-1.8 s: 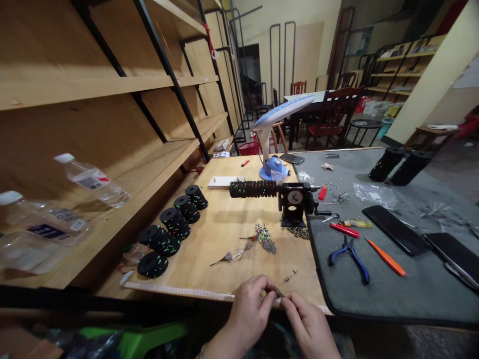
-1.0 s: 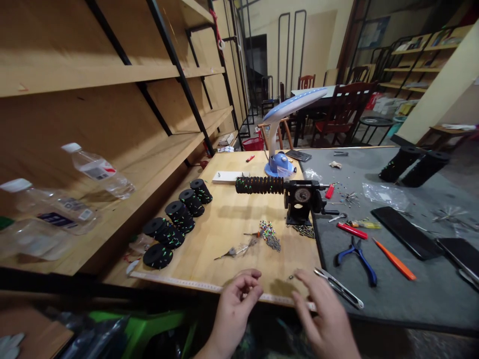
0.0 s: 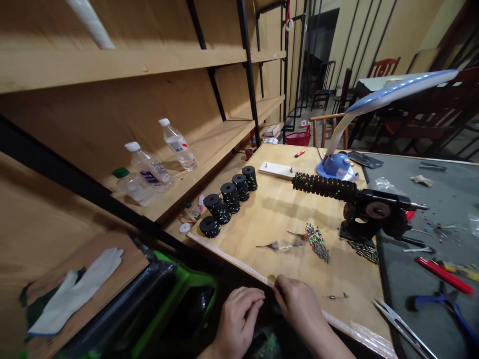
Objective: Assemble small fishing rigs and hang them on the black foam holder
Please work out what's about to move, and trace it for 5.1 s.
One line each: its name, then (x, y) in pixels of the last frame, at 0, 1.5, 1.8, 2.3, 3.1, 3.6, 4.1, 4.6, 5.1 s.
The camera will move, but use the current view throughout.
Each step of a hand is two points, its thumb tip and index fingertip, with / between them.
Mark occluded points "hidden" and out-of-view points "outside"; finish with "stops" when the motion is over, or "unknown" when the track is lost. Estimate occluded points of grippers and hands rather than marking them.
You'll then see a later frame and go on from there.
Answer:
thin fishing line rig with small beads and swivel: (335, 296) hidden hidden hidden (312, 296) (312, 296) (312, 294) stops
left hand: (258, 300)/(266, 300) (264, 314)/(273, 284) (266, 314)/(272, 285) (268, 309)/(271, 284) (307, 299)/(311, 306) (301, 294)/(303, 299) (303, 292)/(304, 299) (303, 291)/(304, 298) (298, 285)/(300, 292)
right hand: (278, 284)/(276, 292) (303, 294)/(301, 303) (314, 300)/(311, 309) (315, 302)/(313, 310) (316, 299)/(318, 311) (324, 302)/(321, 308) (321, 299)/(324, 310) (315, 294)/(306, 295) (323, 293)/(322, 303)

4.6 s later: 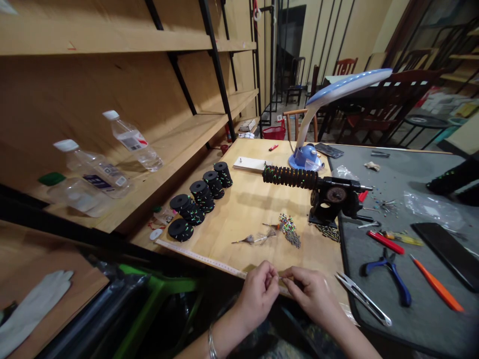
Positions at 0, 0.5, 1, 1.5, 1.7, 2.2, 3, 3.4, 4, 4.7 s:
thin fishing line rig with small beads and swivel: (279, 277) (282, 276) (283, 275) (287, 275) (290, 278) (292, 280) (292, 280) (289, 283) (291, 282) (291, 279)
left hand: (276, 278)/(277, 284) (271, 273)/(272, 279) (273, 272)/(274, 280) (286, 288)/(290, 278) (287, 285)/(290, 286) (287, 289)/(288, 288) (285, 285)/(284, 289) (284, 285)/(284, 290) (284, 285)/(284, 291) (284, 283)/(285, 286)
right hand: (286, 278)/(279, 281) (293, 276)/(292, 285) (292, 276)/(286, 270) (289, 276)/(279, 265) (295, 278)/(283, 261) (303, 281)/(295, 285) (304, 281)/(296, 278) (294, 283)/(294, 292) (297, 274)/(300, 286) (299, 274)/(298, 283)

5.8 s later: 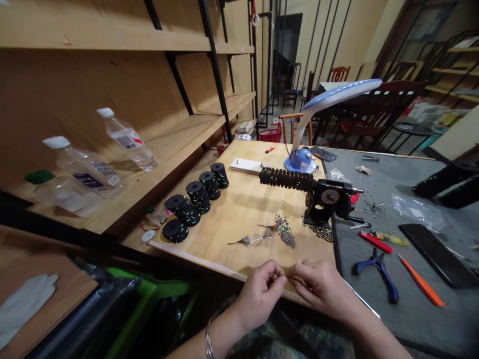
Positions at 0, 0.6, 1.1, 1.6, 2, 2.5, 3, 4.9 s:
thin fishing line rig with small beads and swivel: (287, 277) (287, 277) (285, 276) (286, 276) (287, 276) (286, 276) (284, 275) (304, 245)
left hand: (285, 278)/(283, 286) (284, 277)/(283, 285) (283, 278)/(283, 284) (286, 276)/(285, 282) (287, 276)/(286, 282) (284, 276)/(283, 282) (281, 275)/(281, 281) (313, 249)/(302, 249)
right hand: (294, 278)/(290, 283) (297, 276)/(296, 284) (296, 275)/(294, 283) (296, 275)/(295, 283) (295, 274)/(295, 284) (296, 275)/(295, 283) (295, 273)/(293, 281) (376, 218)/(368, 213)

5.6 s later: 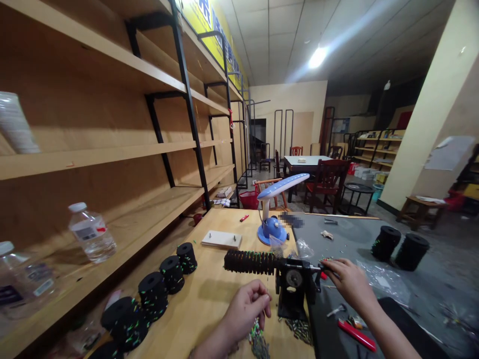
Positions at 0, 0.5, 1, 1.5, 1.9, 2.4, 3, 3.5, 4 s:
thin fishing line rig with small beads and swivel: (268, 297) (267, 292) (265, 284) (262, 275) (267, 272) (269, 269) (273, 265) (268, 272) (267, 277)
left hand: (274, 294)/(266, 300) (271, 293)/(267, 300) (268, 299)/(276, 296) (256, 274)/(263, 271) (265, 266)/(276, 261) (267, 260)/(275, 255) stops
right hand: (328, 269)/(320, 263) (312, 278)/(309, 276) (265, 276)/(264, 281) (266, 275)/(264, 283) (267, 278)/(264, 284) (271, 279)/(268, 274) (275, 271)/(273, 267) (267, 278)/(265, 278) (267, 284)/(265, 283)

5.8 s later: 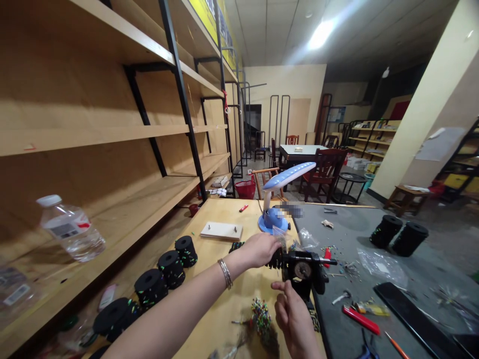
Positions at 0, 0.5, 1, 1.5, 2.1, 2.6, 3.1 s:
right hand: (286, 280)/(272, 287) (281, 281)/(275, 293) (276, 273)/(274, 285) (276, 274)/(271, 286) (277, 275)/(274, 288) (275, 271)/(272, 283) (276, 271)/(273, 284)

